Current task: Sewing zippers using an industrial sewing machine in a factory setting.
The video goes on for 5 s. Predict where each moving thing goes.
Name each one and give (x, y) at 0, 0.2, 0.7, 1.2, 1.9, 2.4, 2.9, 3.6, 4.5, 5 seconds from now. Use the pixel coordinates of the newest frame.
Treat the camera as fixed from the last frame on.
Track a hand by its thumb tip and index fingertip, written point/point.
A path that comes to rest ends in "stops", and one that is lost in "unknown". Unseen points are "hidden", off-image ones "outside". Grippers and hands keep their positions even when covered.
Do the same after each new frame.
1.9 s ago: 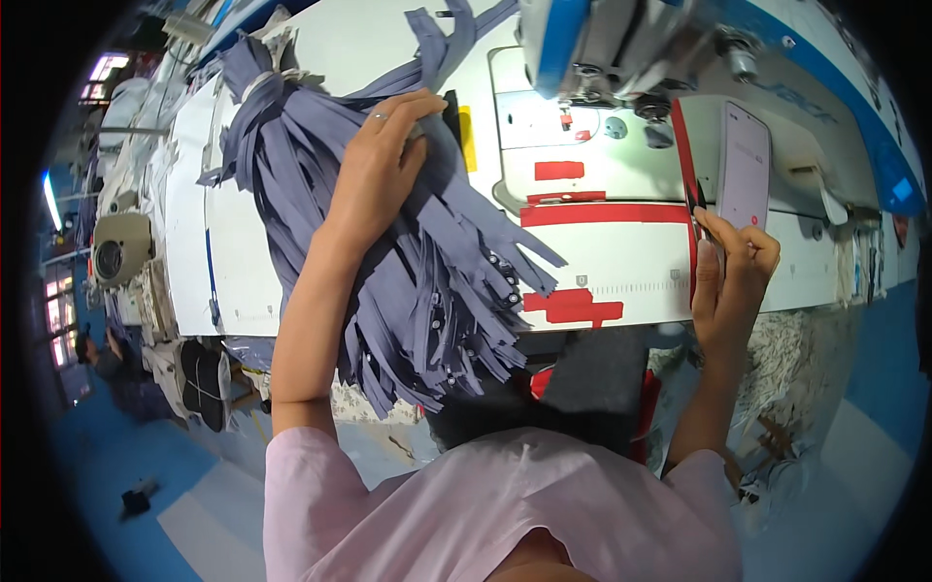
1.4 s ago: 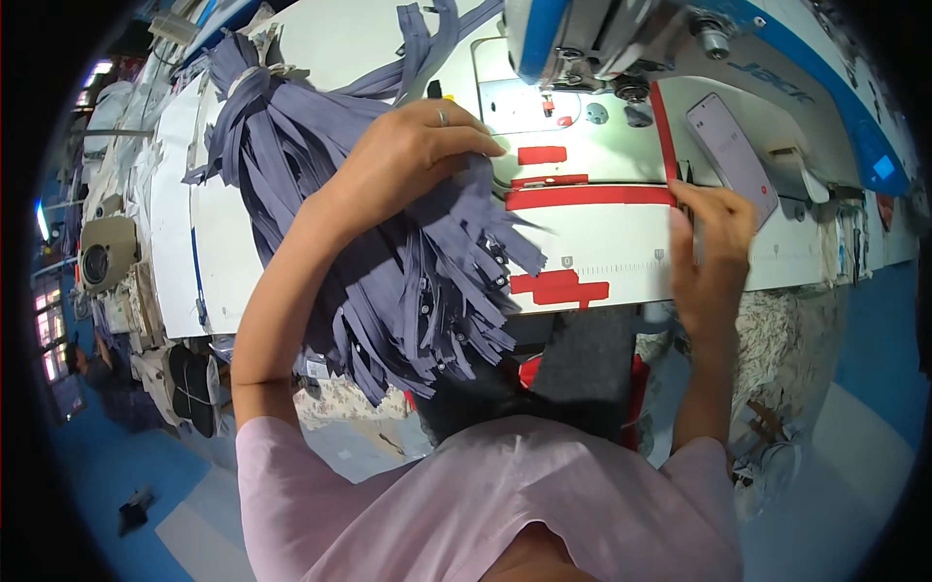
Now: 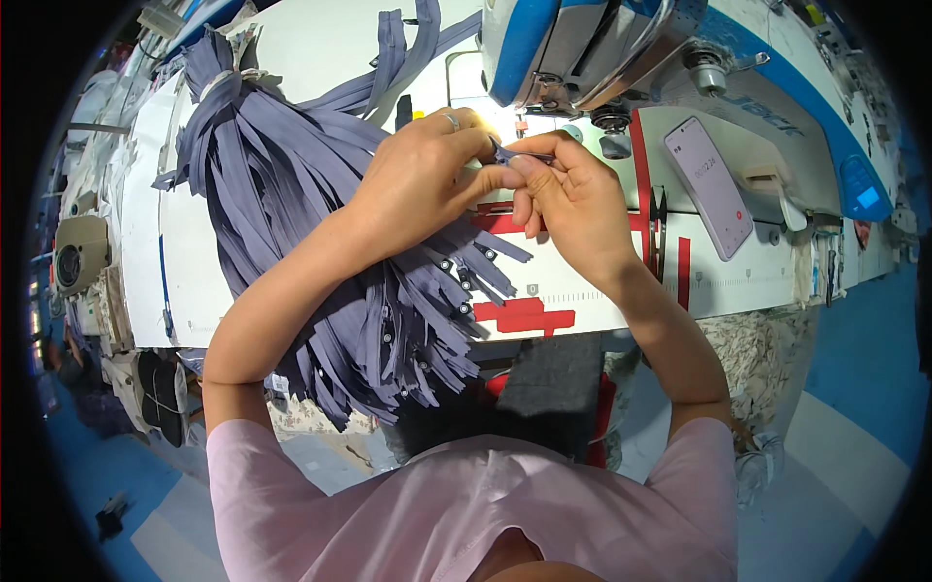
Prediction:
black thread snips: (658, 236) (658, 236) (658, 236) (715, 271) (748, 272) stops
grey-purple zipper: (504, 154) (507, 164) (501, 158) (511, 152) (521, 155) (523, 138) (521, 134) stops
left hand: (511, 173)/(477, 158) (493, 166)/(472, 164) (485, 160)/(479, 145) (479, 157)/(481, 145) (490, 179)/(504, 155) (474, 165)/(503, 139) (473, 158)/(504, 132) stops
right hand: (514, 160)/(504, 157) (523, 162)/(514, 159) (515, 167)/(520, 158) (722, 291)/(727, 270) (544, 193)/(541, 162) (540, 178)/(550, 146) (532, 176)/(550, 159) (522, 190)/(550, 166) (517, 188)/(551, 175) (516, 183)/(550, 162)

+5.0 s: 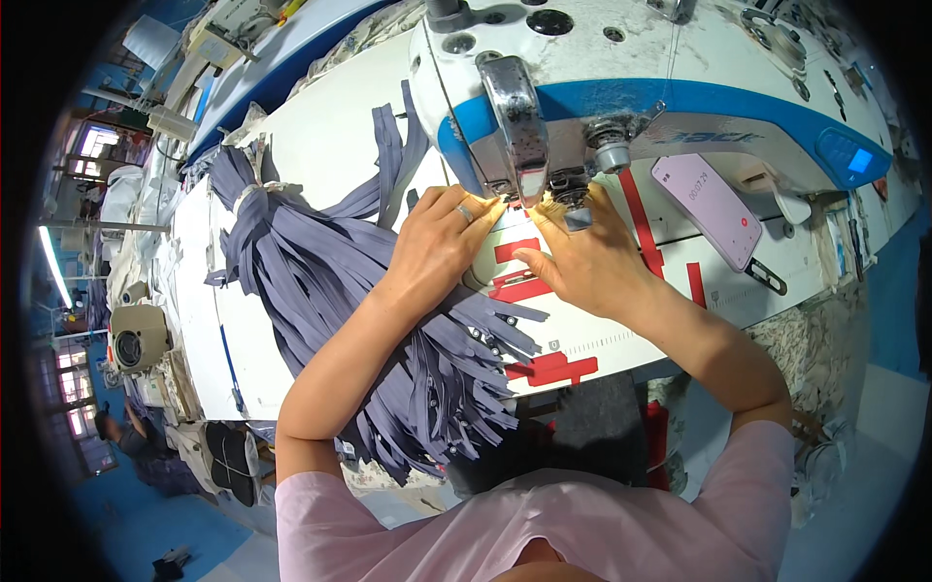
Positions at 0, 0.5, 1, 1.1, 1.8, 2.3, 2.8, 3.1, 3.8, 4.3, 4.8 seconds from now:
grey-purple zipper: (514, 202) (515, 202) (517, 205) (516, 205) (480, 203) (421, 184) (419, 154) stops
grey-purple zipper: hidden hidden hidden hidden hidden hidden (447, 283) (476, 282) (504, 234) (522, 228) (521, 222)
left hand: (477, 236)/(496, 205) (476, 233)/(496, 204) (478, 239)/(496, 211) (480, 237)/(499, 209) (456, 219)/(466, 199) (413, 192)/(415, 182) (408, 239)/(412, 207) (447, 302)/(452, 277) (481, 232)/(475, 231) (513, 244)/(506, 232) (509, 243)/(497, 231)
right hand: (522, 251)/(549, 224) (522, 253)/(556, 237) (522, 251)/(555, 233) (523, 253)/(555, 234) (547, 238)/(559, 213) (567, 215)/(576, 208) (556, 236)/(559, 226) (525, 304)/(508, 276) (529, 242)/(522, 221) (542, 237)/(541, 221) (546, 240)/(544, 225)

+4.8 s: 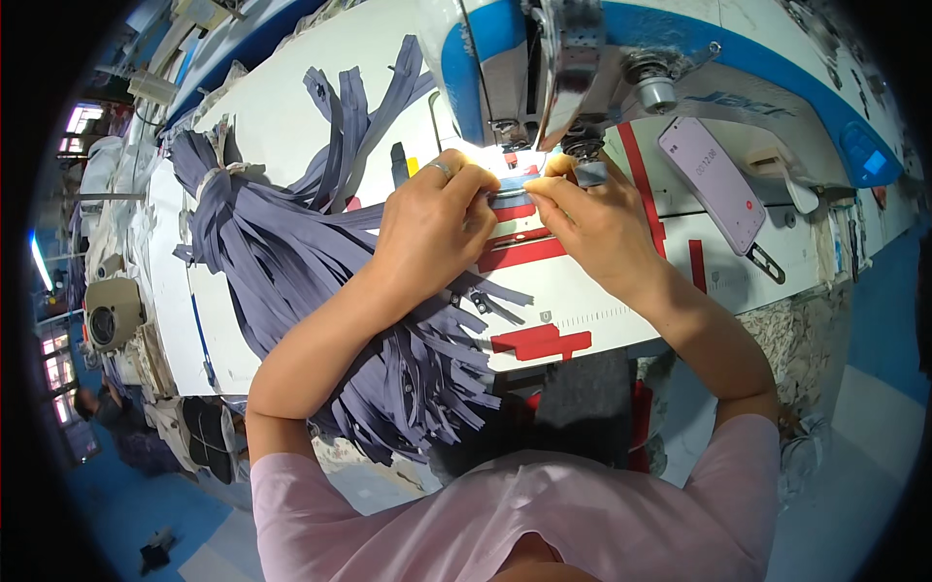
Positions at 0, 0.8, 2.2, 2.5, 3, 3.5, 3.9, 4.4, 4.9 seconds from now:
grey-purple zipper: (513, 183) (509, 167) (500, 160) (503, 162) (500, 162) (502, 161) (471, 167) (486, 162) (339, 80)
left hand: (499, 205)/(487, 190) (496, 176)/(484, 168) (479, 168)/(469, 149) (485, 173)/(461, 164) (475, 171)/(469, 154) (481, 167)/(475, 148) (487, 166)/(467, 164) (467, 176)/(454, 157) (373, 111)/(351, 55)
right hand: (539, 204)/(538, 187) (534, 190)/(543, 178) (539, 204)/(549, 198) (545, 205)/(552, 202) (540, 200)/(550, 195) (538, 200)/(550, 194) (539, 201)/(557, 186) (554, 199)/(569, 180) (544, 196)/(549, 185)

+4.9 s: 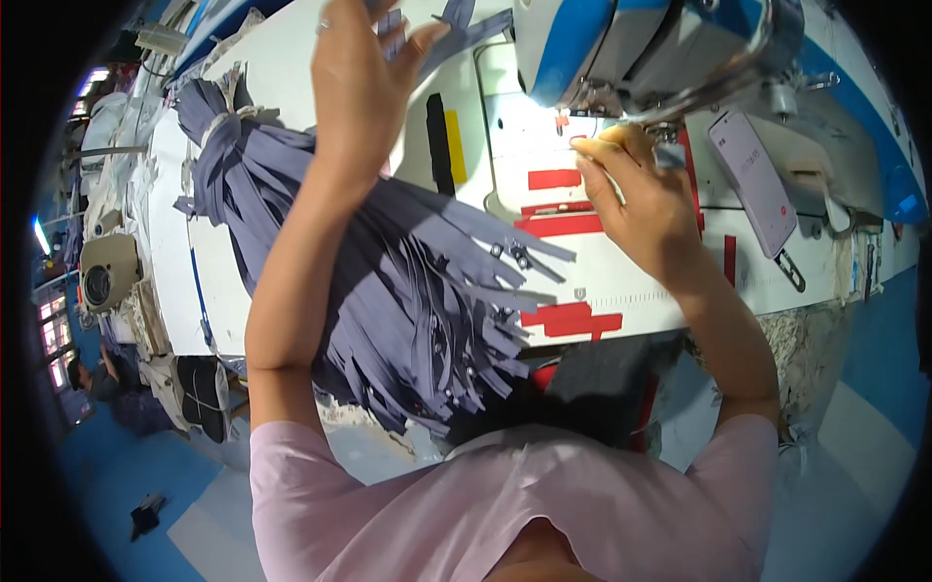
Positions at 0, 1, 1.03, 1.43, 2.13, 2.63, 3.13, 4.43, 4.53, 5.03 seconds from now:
grey-purple zipper: (384, 22) (344, 26) stops
grey-purple zipper: hidden (546, 164) (540, 164) (553, 157) (561, 143) (549, 138) (547, 133) (542, 127) stops
left hand: (423, 56)/outside (525, 174)/(530, 144) (521, 172)/(528, 140) (533, 159)/(538, 146) (538, 156)/(542, 142) (532, 135)/(520, 125) (523, 134)/(515, 117) (520, 133)/(516, 111) stops
right hand: (587, 170)/(594, 159) (575, 180)/(577, 167) (575, 181)/(577, 166) (581, 176)/(585, 166) (581, 177)/(589, 165) (571, 177)/(584, 172) (565, 172)/(587, 168) stops

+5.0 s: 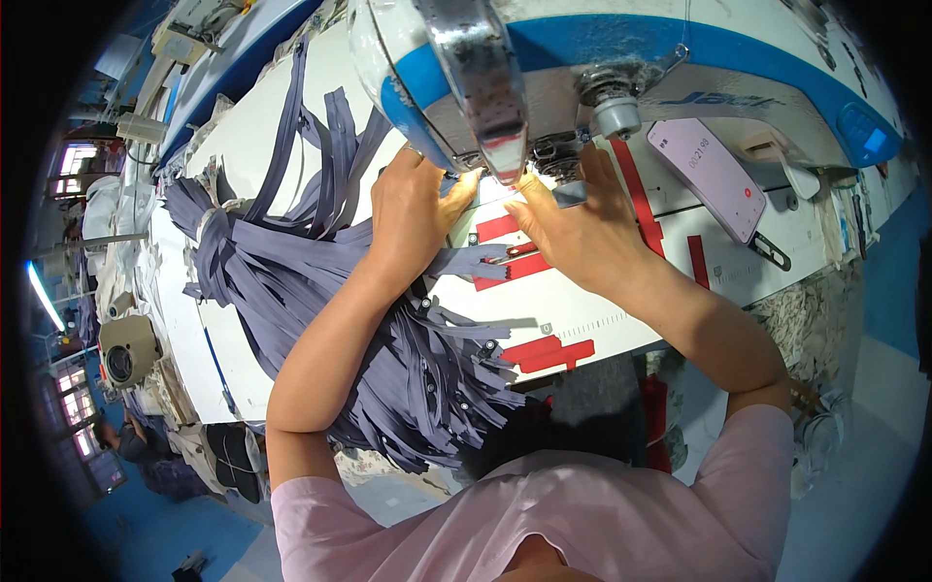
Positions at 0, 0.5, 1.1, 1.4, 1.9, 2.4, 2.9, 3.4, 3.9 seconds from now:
grey-purple zipper: (486, 172) (493, 177) (479, 180) (452, 164) (282, 171) stops
grey-purple zipper: (467, 262) (467, 262) (467, 262) (467, 262) (459, 272) (478, 223) (480, 242) (494, 213) (490, 203)
left hand: (472, 180)/(462, 157) (475, 185)/(466, 162) (453, 196)/(438, 185) (423, 175)/(408, 161) (438, 283)/(445, 253) (478, 255)/(469, 239) (478, 240)/(461, 237) (482, 218)/(475, 203) (479, 210)/(470, 200)
right hand: (517, 209)/(541, 200) (526, 210)/(546, 201) (550, 210)/(565, 201) (546, 198)/(551, 190) (502, 283)/(492, 256) (515, 229)/(517, 220) (506, 237)/(510, 226) (512, 211)/(525, 207) (522, 216)/(524, 203)

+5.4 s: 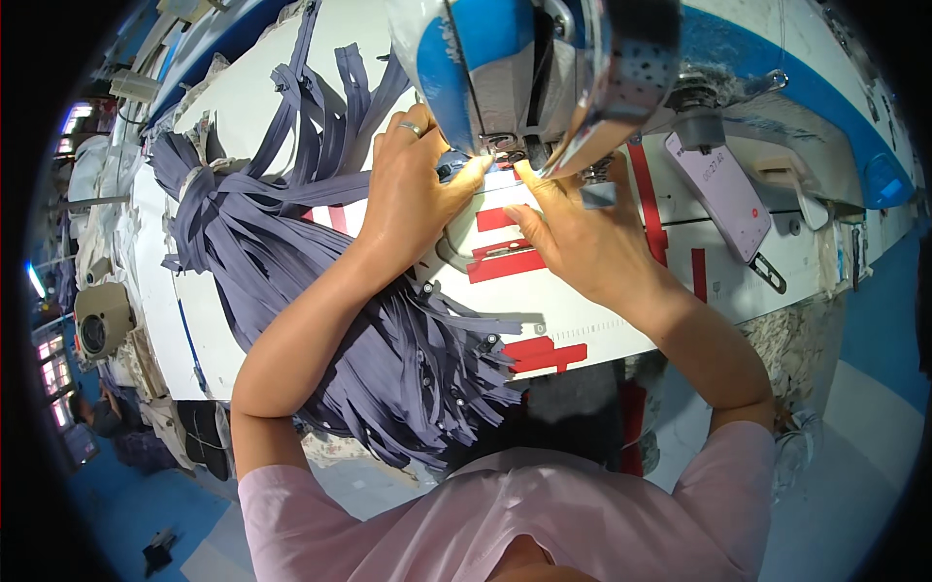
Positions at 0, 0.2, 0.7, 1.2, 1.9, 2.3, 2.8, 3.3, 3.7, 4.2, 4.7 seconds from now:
grey-purple zipper: (454, 163) (450, 160) (451, 163) (453, 162) (454, 164) (455, 161) (276, 128) (243, 118) stops
grey-purple zipper: hidden hidden hidden hidden hidden hidden hidden (412, 282) (475, 246) (498, 189) (516, 182)
left hand: (479, 171)/(468, 145) (475, 167)/(466, 140) (474, 172)/(470, 145) (474, 172)/(467, 140) (477, 174)/(466, 141) (462, 177)/(443, 146) (288, 131)/(287, 97) (401, 277)/(410, 260) (462, 249)/(456, 224) (470, 191)/(470, 178) (494, 196)/(488, 184)
right hand: (518, 210)/(532, 184) (515, 210)/(532, 191) (509, 212)/(537, 199) (508, 210)/(537, 197) (510, 206)/(531, 191) (515, 208)/(537, 198) (536, 195)/(538, 185) (534, 194)/(536, 179) (555, 181)/(565, 170) (532, 206)/(529, 193) (537, 211)/(541, 196)

